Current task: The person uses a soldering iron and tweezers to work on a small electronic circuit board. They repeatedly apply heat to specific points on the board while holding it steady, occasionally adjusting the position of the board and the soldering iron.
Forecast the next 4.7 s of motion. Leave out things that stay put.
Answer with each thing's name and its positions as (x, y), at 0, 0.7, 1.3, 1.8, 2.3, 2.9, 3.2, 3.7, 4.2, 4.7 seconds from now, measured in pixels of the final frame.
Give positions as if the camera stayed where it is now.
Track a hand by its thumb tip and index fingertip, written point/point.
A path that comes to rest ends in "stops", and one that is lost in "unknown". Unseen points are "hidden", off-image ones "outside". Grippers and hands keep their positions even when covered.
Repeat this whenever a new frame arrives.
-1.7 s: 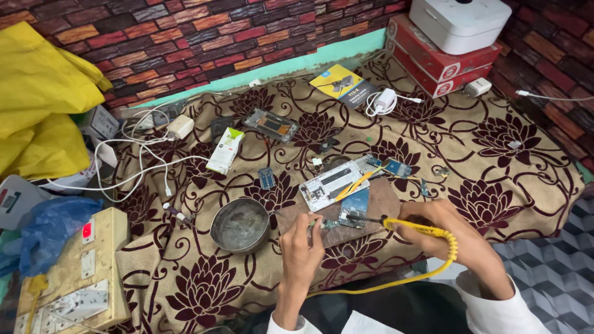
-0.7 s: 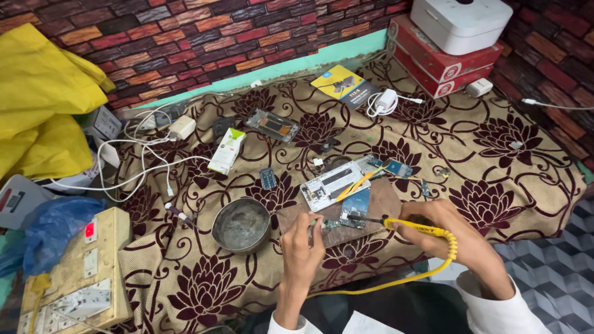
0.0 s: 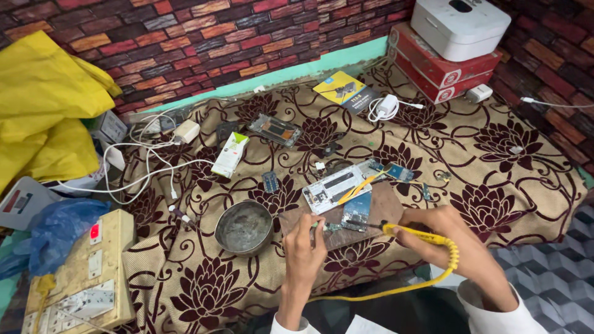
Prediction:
right hand: (398, 234)/(397, 231) (387, 238)/(392, 236) (388, 241)/(393, 238) (390, 247)/(386, 239) (387, 234)/(401, 237) (389, 242)/(388, 234) (389, 232)/(401, 234) (387, 240)/(392, 236) (384, 234)/(398, 237) (387, 240)/(391, 237)

